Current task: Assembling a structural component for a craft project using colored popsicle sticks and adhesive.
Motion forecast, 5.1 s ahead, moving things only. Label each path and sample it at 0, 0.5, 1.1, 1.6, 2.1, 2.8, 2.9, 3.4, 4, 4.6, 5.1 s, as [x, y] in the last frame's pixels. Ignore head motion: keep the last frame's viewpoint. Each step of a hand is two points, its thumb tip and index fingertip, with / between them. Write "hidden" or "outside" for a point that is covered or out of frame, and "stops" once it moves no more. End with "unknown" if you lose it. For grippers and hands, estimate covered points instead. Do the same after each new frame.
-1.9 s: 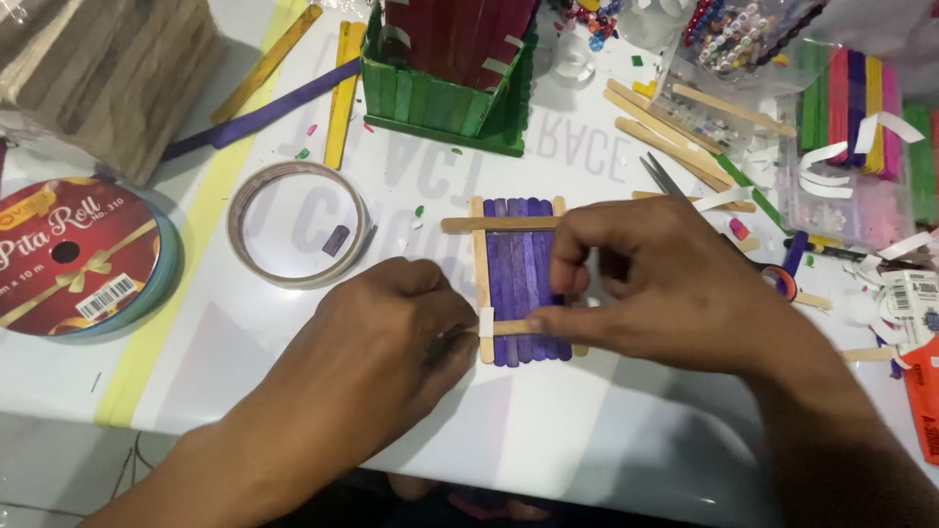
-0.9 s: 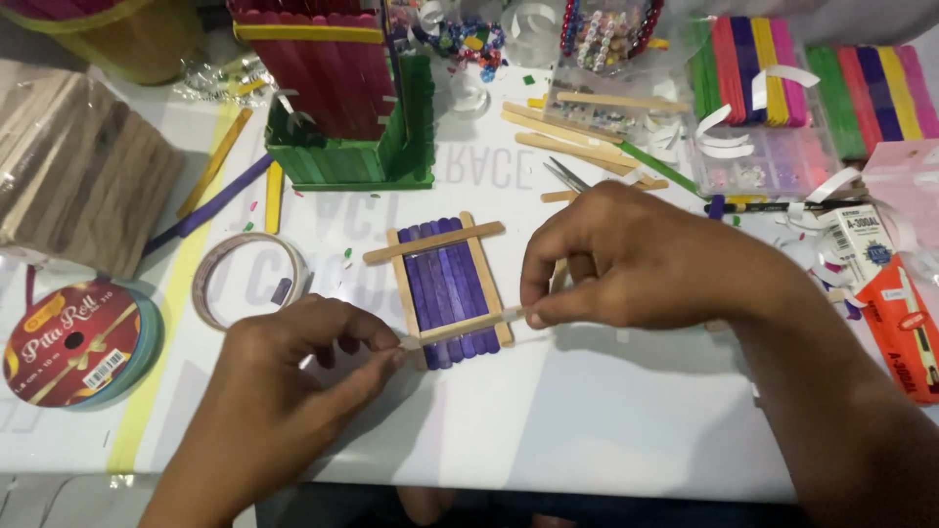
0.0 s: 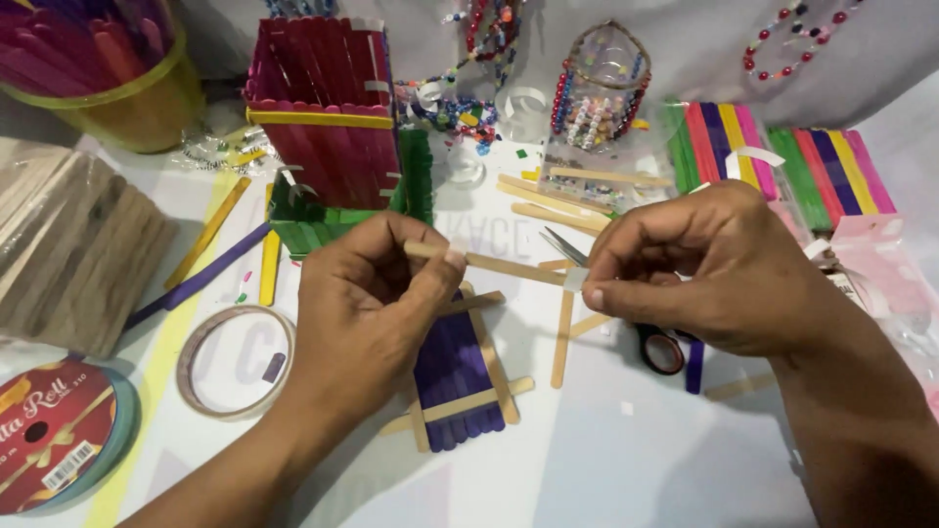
plain wooden popsicle stick with white tape pieces: [511, 268] [471, 248] [475, 245] [470, 241] [463, 248] [478, 234] [490, 229] [528, 353] [531, 350] [511, 334] [503, 340]
left hand: [459, 251]/[447, 273] [418, 237]/[414, 203] [425, 240]/[419, 197] [415, 229]/[418, 197] [414, 223]/[408, 207] [419, 227]/[415, 178] [423, 231]/[428, 216] [513, 363]/[512, 387] [533, 362]/[521, 369] [511, 338]/[481, 370] [504, 343]/[483, 362]
right hand: [588, 301]/[592, 290] [556, 281]/[583, 298] [568, 300]/[571, 269] [545, 289]/[570, 277] [520, 282]/[539, 274] [548, 255]/[565, 250] [557, 250]/[570, 238] [560, 336]/[563, 306] [571, 312]/[540, 304] [532, 312]/[554, 316] [526, 305]/[540, 322]

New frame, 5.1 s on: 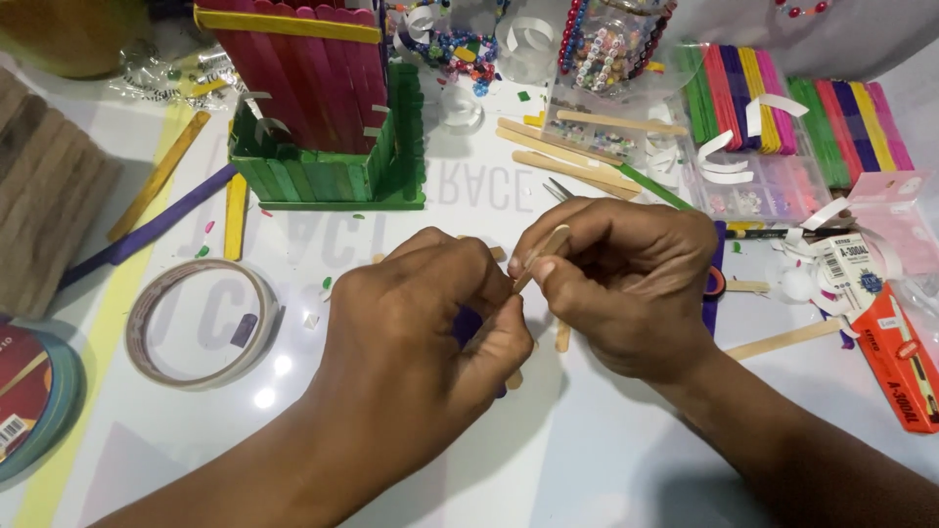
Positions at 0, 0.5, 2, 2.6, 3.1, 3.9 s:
plain wooden popsicle stick with white tape pieces: [508, 298] [499, 298] [518, 335] [524, 332] [535, 324] [532, 300]
left hand: [509, 301]/[485, 322] [503, 298]/[478, 319] [550, 299]/[538, 339] [547, 288]/[564, 327] [561, 306]/[534, 361] [542, 302]/[535, 299]
right hand: [534, 259]/[549, 278] [525, 255]/[529, 268] [562, 298]/[547, 283] [569, 283]/[537, 273] [615, 347]/[556, 284] [546, 279]/[534, 275]

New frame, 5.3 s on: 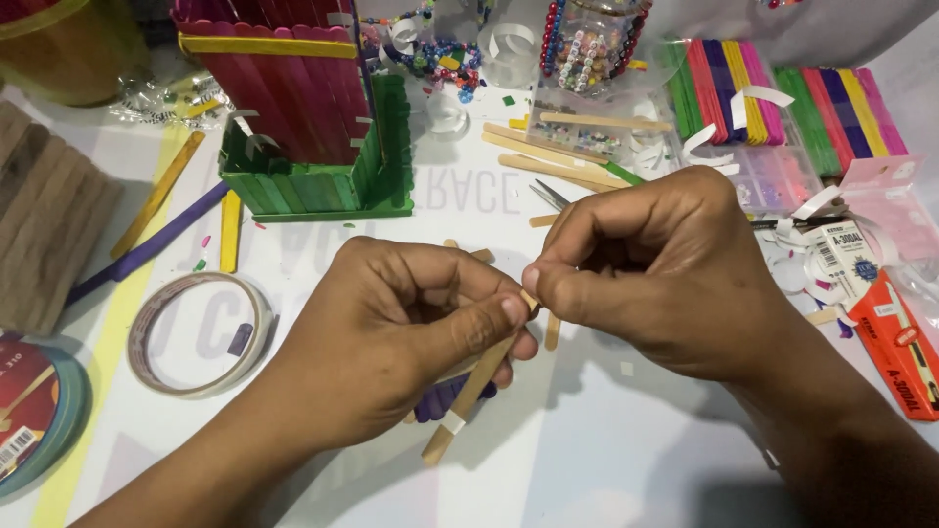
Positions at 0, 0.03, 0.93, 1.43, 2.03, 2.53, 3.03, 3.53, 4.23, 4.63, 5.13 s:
plain wooden popsicle stick with white tape pieces: [489, 367] [488, 367] [473, 350] [487, 367] [484, 352] [486, 315] [483, 331] [482, 352] [482, 319] [468, 329] [468, 319]
left hand: [527, 302]/[529, 334] [529, 302]/[529, 336] [513, 301]/[514, 329] [511, 316]/[526, 326] [496, 300]/[520, 318] [493, 289]/[475, 294] [478, 331]/[491, 320] [504, 301]/[510, 296] [492, 337]/[488, 344] [497, 336]/[469, 351] [518, 318]/[490, 309]
right hand: [532, 281]/[544, 293] [534, 281]/[543, 292] [511, 272]/[534, 292] [517, 281]/[526, 299] [529, 274]/[542, 283] [524, 250]/[541, 267] [517, 265]/[534, 283] [522, 258]/[532, 267] [496, 296]/[527, 323] [495, 298]/[504, 314] [507, 268]/[531, 281]

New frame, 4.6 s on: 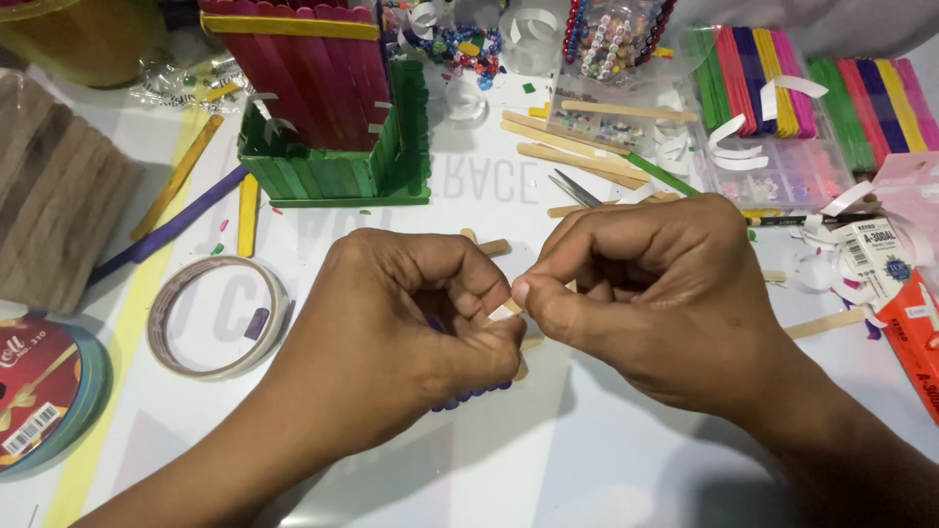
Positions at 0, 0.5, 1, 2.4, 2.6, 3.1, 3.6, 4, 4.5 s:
plain wooden popsicle stick with white tape pieces: [490, 323] [491, 313] [490, 355] [516, 332] [517, 333] [512, 339] [514, 344] [506, 339] [506, 323]
left hand: [519, 330]/[491, 345] [544, 313]/[515, 303] [537, 314]/[535, 318] [530, 288]/[529, 281] [531, 290]/[532, 297] [535, 285]/[532, 293] [540, 297]/[538, 290] [533, 281]/[534, 278] [529, 268]/[528, 274]
right hand: [518, 291]/[528, 308] [532, 262]/[556, 276] [529, 272]/[550, 290] [562, 254]/[547, 248] [538, 274]/[550, 268] [533, 279]/[548, 272] [552, 267]/[552, 267] [561, 259]/[554, 246] [548, 272]/[554, 258]

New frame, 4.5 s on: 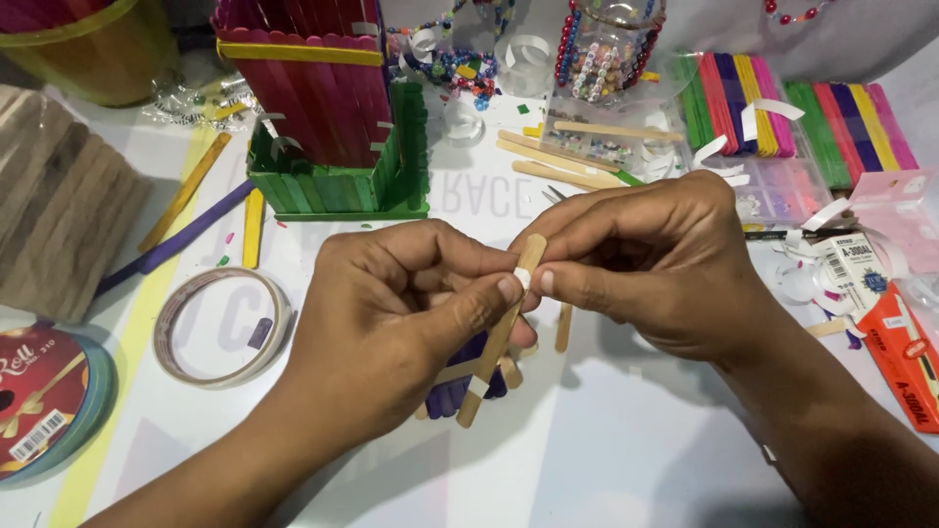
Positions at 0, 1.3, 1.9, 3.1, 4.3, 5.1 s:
plain wooden popsicle stick with white tape pieces: [500, 333] [504, 345] [502, 338] [479, 405] [512, 347] [561, 233]
left hand: [521, 281]/[521, 286] [526, 293]/[532, 282] [510, 336]/[522, 338] [507, 364]/[517, 362] [317, 153]/[295, 227] [459, 251]/[470, 244]
right hand: [539, 284]/[545, 271] [538, 281]/[541, 212] [576, 295]/[540, 300] [550, 346]/[544, 341] [586, 304]/[615, 302] [640, 236]/[647, 201]

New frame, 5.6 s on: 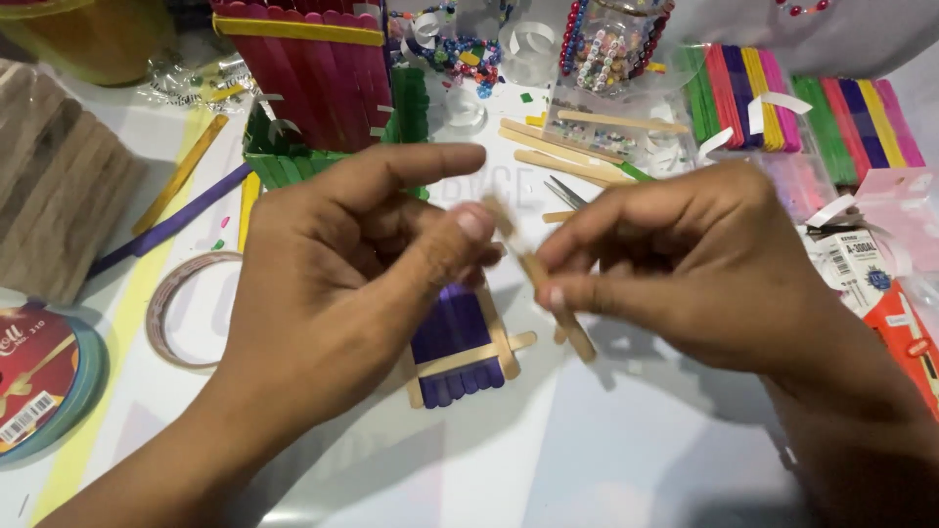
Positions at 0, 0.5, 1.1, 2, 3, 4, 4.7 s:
plain wooden popsicle stick with white tape pieces: [538, 276] [499, 271] [512, 292] [503, 283] [508, 316] [512, 314] [518, 323]
left hand: [488, 222]/[485, 161] [499, 263]/[504, 255] [515, 276]/[526, 291] [509, 282]/[527, 287] [521, 300]/[519, 327] [535, 297]/[519, 368] [536, 307]/[530, 362]
right hand: [538, 311]/[539, 265] [545, 236]/[546, 216] [545, 257]/[538, 251] [573, 216]/[550, 211] [538, 288]/[535, 294] [514, 289]/[531, 281] [544, 312]/[536, 280]

